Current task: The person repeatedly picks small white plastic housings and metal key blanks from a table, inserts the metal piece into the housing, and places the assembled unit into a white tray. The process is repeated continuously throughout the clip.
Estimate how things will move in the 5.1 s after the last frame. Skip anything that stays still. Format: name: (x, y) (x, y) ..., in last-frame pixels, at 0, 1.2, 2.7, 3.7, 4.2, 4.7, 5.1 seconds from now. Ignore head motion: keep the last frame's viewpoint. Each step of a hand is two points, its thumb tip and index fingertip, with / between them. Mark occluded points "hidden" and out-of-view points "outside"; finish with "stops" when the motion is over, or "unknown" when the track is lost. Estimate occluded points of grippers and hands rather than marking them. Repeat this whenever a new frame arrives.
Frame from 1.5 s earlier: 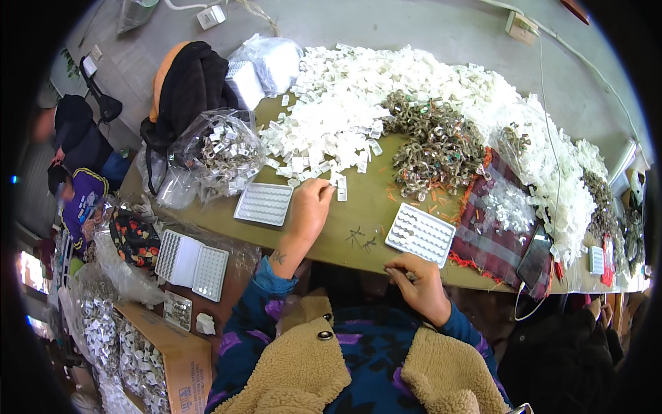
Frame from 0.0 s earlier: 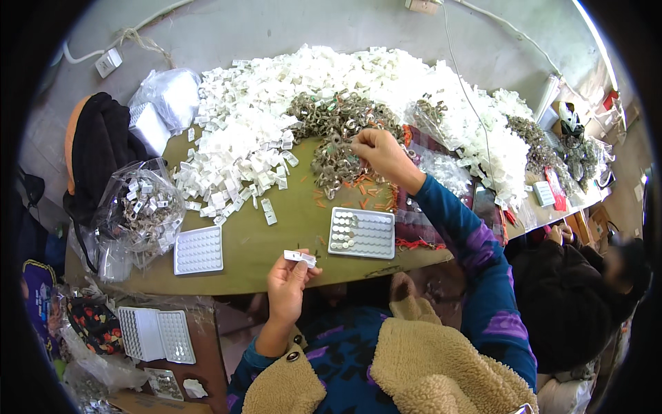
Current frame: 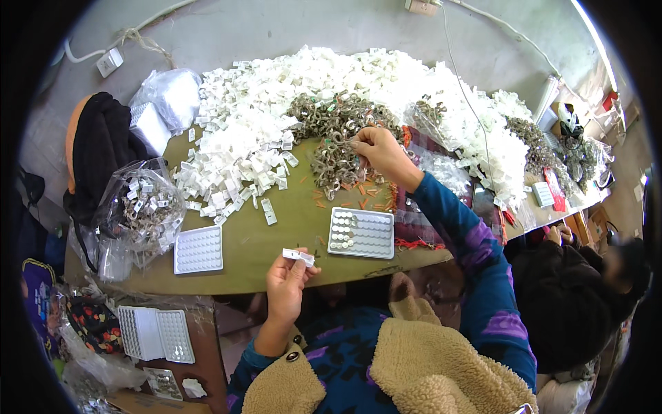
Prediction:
white hinged plastic housing: (298, 256) (336, 309) (314, 289) (317, 278) (313, 293) (321, 286) (334, 282)
small metal piece with green circuit board: (352, 144) (327, 278) (338, 288) (328, 280) (323, 291) (329, 295) (333, 291)
left hand: (300, 260)/(304, 251) (337, 311)/(336, 297) (323, 297)/(321, 283) (319, 286)/(324, 279) (325, 297)/(317, 288) (315, 292)/(325, 282) (332, 294)/(331, 288)
right hand: (352, 151)/(356, 156) (330, 279)/(332, 281) (342, 286)/(337, 286) (332, 294)/(329, 283) (338, 298)/(338, 291) (339, 298)/(339, 295) (339, 294)/(345, 287)

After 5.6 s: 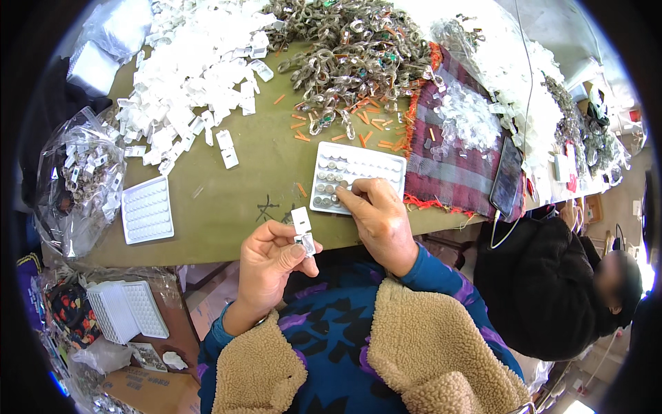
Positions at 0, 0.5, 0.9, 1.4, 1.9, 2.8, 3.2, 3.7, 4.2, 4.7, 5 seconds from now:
white hinged plastic housing: (303, 231) (299, 227) (297, 223) (311, 240) (299, 231) (307, 228) (298, 240) (299, 248) (306, 258) (313, 272) (344, 264)
silver button cell battery: (342, 185) (342, 185) (342, 198) (309, 260) hidden hidden hidden hidden hidden hidden hidden
left hand: (297, 243)/(296, 233) (292, 242)/(293, 229) (292, 236)/(295, 224) (305, 256)/(309, 243) (299, 247)/(300, 238) (302, 244)/(309, 234) (294, 257)/(303, 246) (300, 260)/(304, 251) (312, 265)/(312, 261) (293, 265)/(311, 260) (328, 251)/(337, 256)
right hand: (354, 207)/(344, 192) (361, 201)/(350, 179) (352, 201)/(345, 192) (333, 261)/(318, 249) (327, 254)/(318, 235) (319, 247)/(319, 236) (312, 276)/(307, 259) (322, 267)/(309, 256) (304, 258)/(311, 256) (322, 288)/(324, 278) (353, 283)/(364, 274)

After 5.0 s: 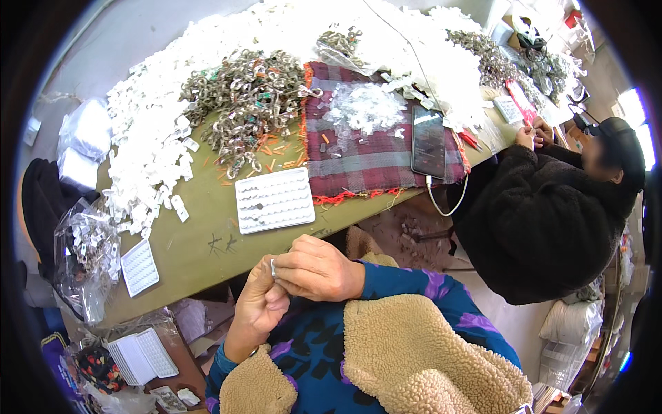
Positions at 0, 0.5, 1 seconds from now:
white hinged plastic housing: (273, 269) (291, 262) (286, 265)
left hand: (261, 263)/(271, 265) (277, 258)/(285, 252) (274, 260)/(283, 253)
right hand: (286, 284)/(283, 270) (349, 160)/(350, 155) (326, 152)/(326, 149)

